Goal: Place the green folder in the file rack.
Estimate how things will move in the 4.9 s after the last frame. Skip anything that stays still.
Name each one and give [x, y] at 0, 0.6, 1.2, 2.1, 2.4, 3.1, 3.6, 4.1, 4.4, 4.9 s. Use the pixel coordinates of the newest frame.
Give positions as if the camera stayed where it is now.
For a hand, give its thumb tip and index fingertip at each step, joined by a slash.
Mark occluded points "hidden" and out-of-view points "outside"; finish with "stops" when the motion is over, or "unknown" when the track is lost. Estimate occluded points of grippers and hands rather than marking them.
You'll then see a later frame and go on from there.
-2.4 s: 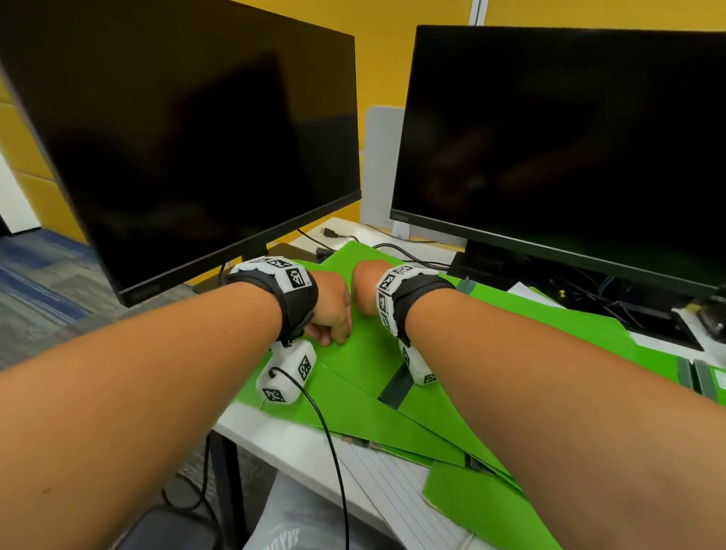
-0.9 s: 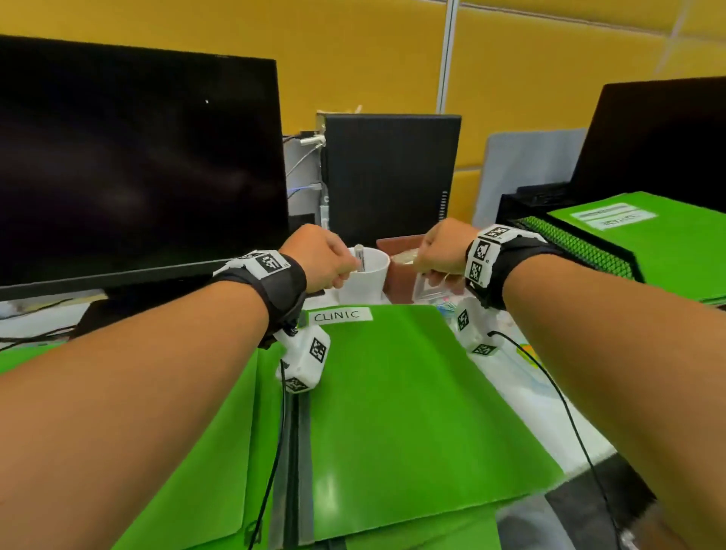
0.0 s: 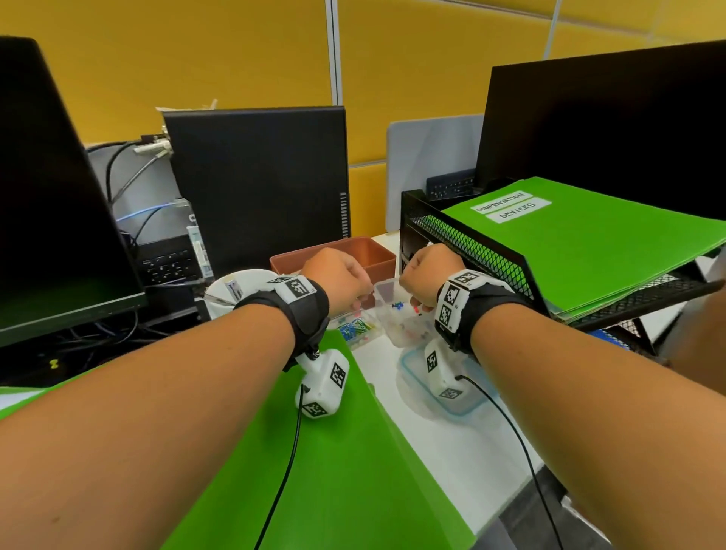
grey hole punch: hidden hidden hidden hidden hidden hidden hidden hidden outside [149, 313]
left hand: [367, 286]/[371, 291] [378, 287]/[385, 278] [155, 313]/[164, 323] outside unknown
right hand: [405, 279]/[404, 283] [414, 285]/[410, 285] [234, 296]/[233, 311] outside outside unknown

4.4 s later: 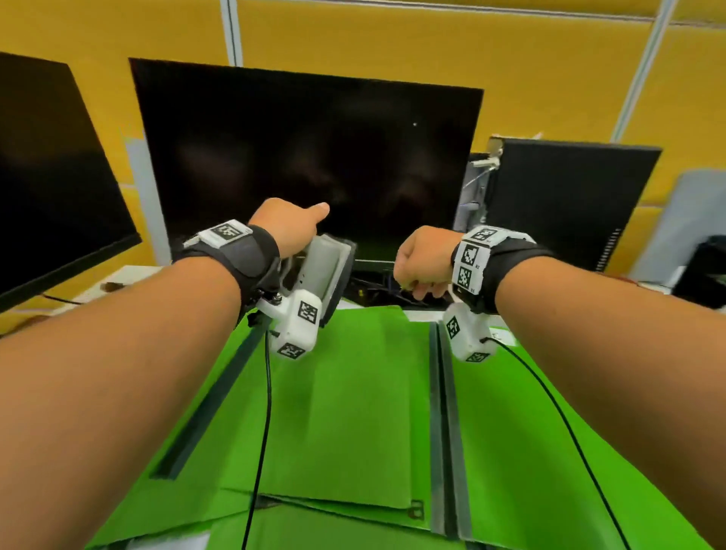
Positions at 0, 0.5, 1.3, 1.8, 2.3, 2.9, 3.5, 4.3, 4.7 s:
plain green folder: [278, 403] [278, 403] [278, 403] [278, 403] [278, 403] [278, 403] [278, 403] [278, 403] [269, 387]
grey hole punch: [320, 276] [502, 277] [608, 282] [622, 255] [636, 258] [608, 279] [630, 286] stops
left hand: [323, 207]/[304, 238] [498, 218]/[482, 233] [614, 217]/[601, 244] [636, 193]/[616, 230] [582, 242]/[572, 234] [563, 238]/[563, 243] [510, 261]/[503, 270] [287, 321]/[270, 321] [259, 333]/[257, 331]
right hand: [406, 278]/[409, 284] [602, 318]/[602, 316] [684, 332]/[685, 337] [603, 260]/[618, 218] [627, 259]/[661, 244] [617, 282]/[639, 275] [544, 310]/[554, 311] [378, 346]/[398, 322] [391, 331]/[393, 324]

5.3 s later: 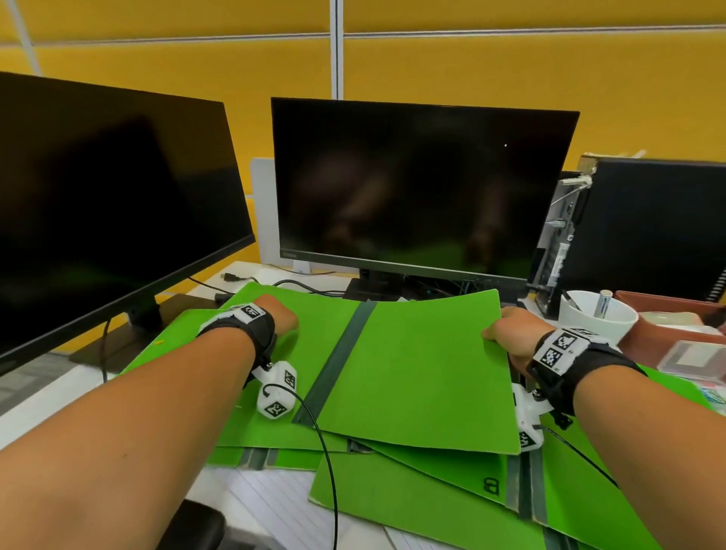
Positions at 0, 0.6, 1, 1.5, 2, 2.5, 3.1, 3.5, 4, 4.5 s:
plain green folder: [357, 365] [353, 369] [338, 366] [329, 353] [398, 345] [421, 326] [517, 293] [660, 338] outside outside
left hand: [296, 323]/[283, 328] [255, 320]/[236, 314] [215, 269]/[203, 273] [265, 230]/[251, 233] [402, 208]/[420, 219] [376, 305]/[351, 291] [430, 263]/[425, 243] [568, 334]/[561, 294] outside outside
right hand: [481, 335]/[484, 336] [473, 345]/[487, 349] [463, 337]/[477, 344] [434, 318]/[435, 320] [460, 308]/[459, 312] [472, 279]/[465, 259] [612, 337]/[601, 308] outside outside outside

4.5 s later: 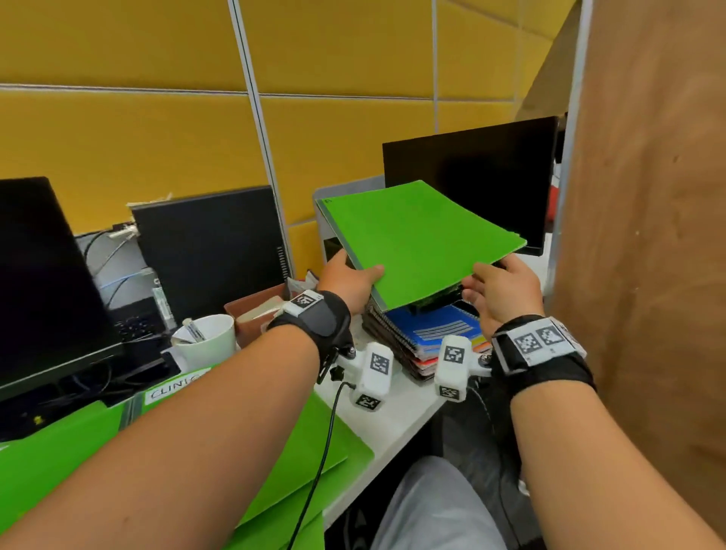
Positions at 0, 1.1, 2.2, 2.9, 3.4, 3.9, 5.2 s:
plain green folder: [420, 238] [439, 252] stops
left hand: [382, 267]/[372, 257] [422, 290]/[413, 280] outside/[4, 461] outside outside outside [254, 339]/[255, 342]
right hand: [475, 272]/[480, 265] [456, 281]/[457, 284] [175, 409]/[178, 392] [2, 517]/outside outside [45, 547]/[52, 538] [308, 304]/[320, 304]

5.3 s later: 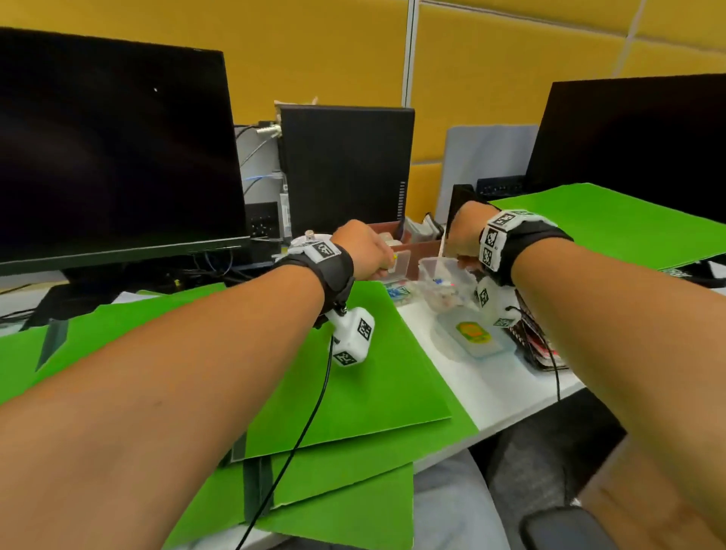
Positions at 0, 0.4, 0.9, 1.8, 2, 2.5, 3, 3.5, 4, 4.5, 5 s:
green folder labelled CLINIC: [312, 380] [312, 380] [312, 380] [312, 380] [312, 380] [312, 380] [224, 364] [243, 361] [240, 360] [234, 356] [195, 321]
left hand: [388, 263]/[389, 265] [427, 263]/[431, 267] [430, 255]/[436, 263] [112, 342]/[110, 350] [85, 347]/[81, 355] [66, 365]/[70, 367] [37, 365]/[41, 330] [14, 364]/[45, 315] [11, 361]/[51, 318] outside/[34, 311] outside
right hand: [449, 253]/[457, 252] [440, 266]/[451, 266] [447, 256]/[442, 262] [289, 327]/[299, 309] [182, 343]/[198, 320] [151, 370]/[171, 342] [184, 342]/[201, 323] [371, 322]/[387, 322] [362, 318]/[378, 301] [362, 316]/[380, 294] [378, 280]/[361, 261]

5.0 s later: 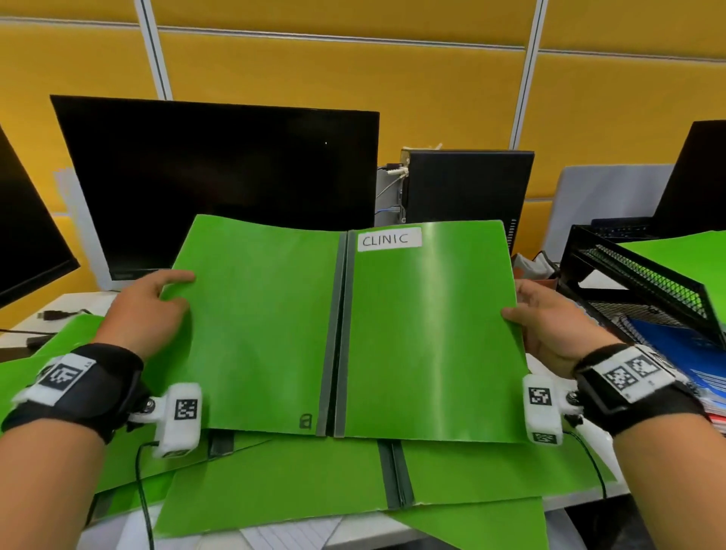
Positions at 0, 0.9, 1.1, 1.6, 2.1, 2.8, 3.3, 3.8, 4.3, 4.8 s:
green folder labelled CLINIC: [340, 329] [377, 275] [364, 253] [368, 234] [369, 221] [515, 232] [696, 255] [725, 270] outside outside
left hand: [179, 302]/[195, 275] [300, 286]/[298, 256] [283, 276]/[285, 249] [292, 300]/[289, 274] [296, 328]/[297, 270] [462, 317]/[445, 262] [647, 329]/[642, 309] outside outside [633, 310]/[621, 310]
right hand: [504, 312]/[488, 293] [451, 283]/[446, 256] [432, 296]/[443, 258] [437, 296]/[429, 281] [441, 317]/[440, 277] [643, 295]/[660, 265] outside outside outside [673, 300]/[666, 306]

